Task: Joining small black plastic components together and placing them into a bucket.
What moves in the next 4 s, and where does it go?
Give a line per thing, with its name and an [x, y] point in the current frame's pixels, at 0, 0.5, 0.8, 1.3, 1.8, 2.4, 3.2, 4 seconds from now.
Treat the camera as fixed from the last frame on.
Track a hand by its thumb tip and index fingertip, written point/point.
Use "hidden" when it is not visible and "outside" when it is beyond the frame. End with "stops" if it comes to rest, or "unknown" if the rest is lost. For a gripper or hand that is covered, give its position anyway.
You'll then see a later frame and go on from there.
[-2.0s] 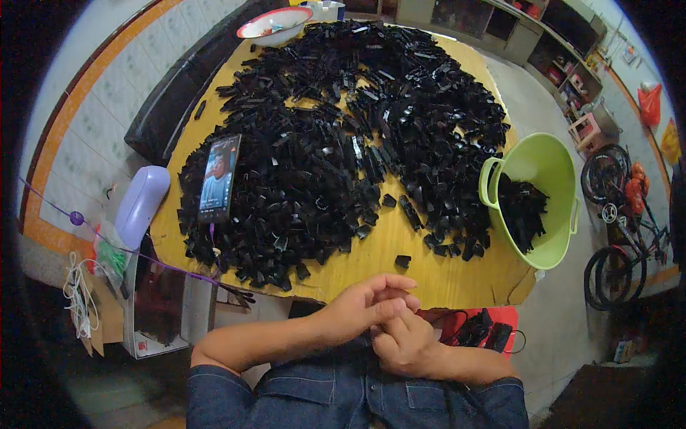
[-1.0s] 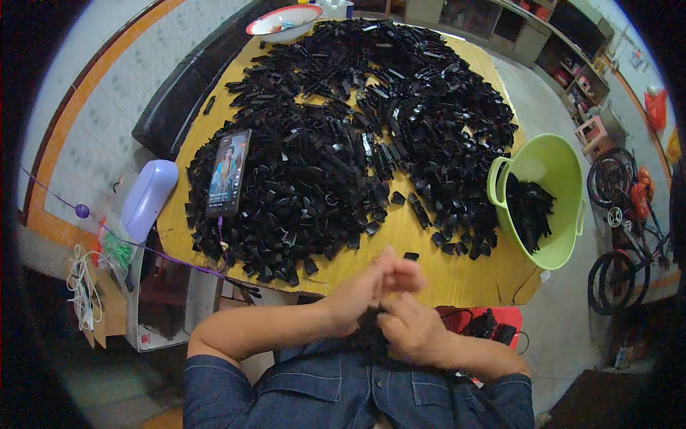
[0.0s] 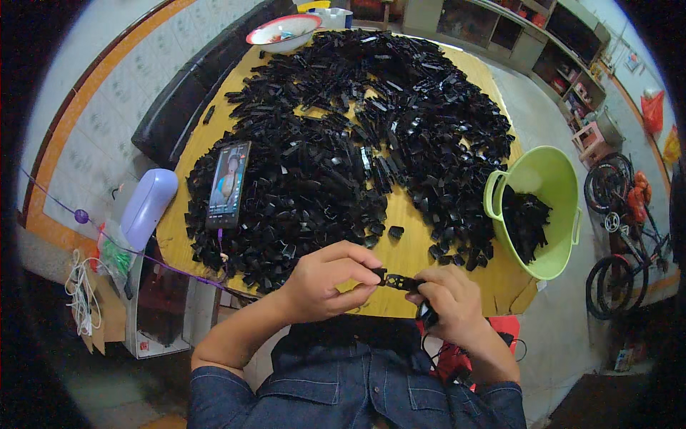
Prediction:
small black plastic cap: [379, 276] [386, 295] hidden hidden hidden hidden hidden hidden
long black plastic clip piece: [401, 282] [407, 297] [391, 311] hidden hidden hidden hidden hidden
small black plastic cap: [396, 233] [396, 233] [396, 233] [396, 233] hidden hidden [351, 262] hidden
bunch of joined black plastic clips: [427, 314] [425, 324] [403, 332] [421, 277] [435, 226] [377, 208] [413, 273] [403, 319]
long black plastic clip piece: hidden hidden hidden hidden hidden hidden [401, 262] [384, 306]
left hand: [369, 288]/[372, 280] [371, 304]/[374, 301] [381, 292]/[396, 239] [412, 252]/[444, 267] [397, 242]/[398, 236] [373, 297]/[377, 288] [348, 284]/[348, 271] [366, 316]/[377, 289]
right hand: [413, 297]/[423, 290] [418, 314]/[422, 302] [404, 322]/[397, 302] [402, 330]/[393, 304] [417, 233]/[427, 221] [374, 222]/[392, 209] [408, 272]/[419, 261] [397, 325]/[390, 297]

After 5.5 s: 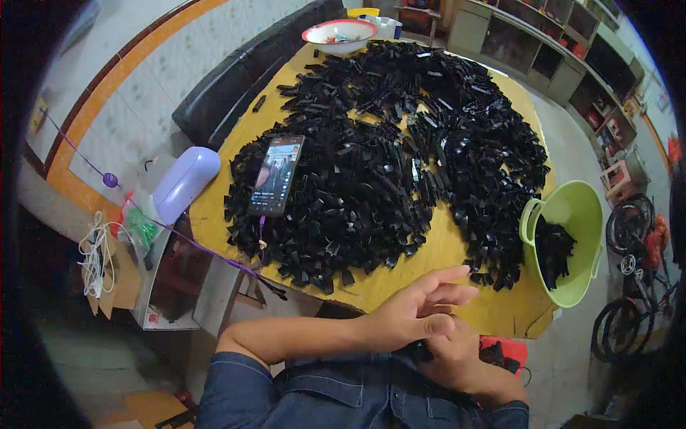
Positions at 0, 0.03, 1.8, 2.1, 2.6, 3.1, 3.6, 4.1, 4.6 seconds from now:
handful of black plastic strips: hidden hidden [439, 183] [426, 188] [443, 262] [454, 237] stops
small black plastic cap: hidden hidden hidden hidden [406, 282] [407, 280] [407, 282] [411, 296] hidden
long black plastic clip piece: hidden hidden hidden hidden hidden [432, 245] [432, 292] [424, 301] hidden
left hand: [447, 320]/[459, 270] [451, 324]/[464, 272] [341, 336]/[346, 328] [341, 334]/[344, 328] [401, 309]/[410, 303] [399, 287]/[400, 278] [401, 276]/[399, 269] [406, 291]/[406, 276] [410, 276]/[417, 265]
right hand: [419, 350]/[417, 327] [418, 351]/[418, 327] [441, 190]/[443, 171] [427, 181]/[433, 177] [433, 236]/[439, 229] [431, 259]/[444, 255] [444, 309]/[443, 296] [429, 322]/[428, 306] [412, 309]/[407, 295]

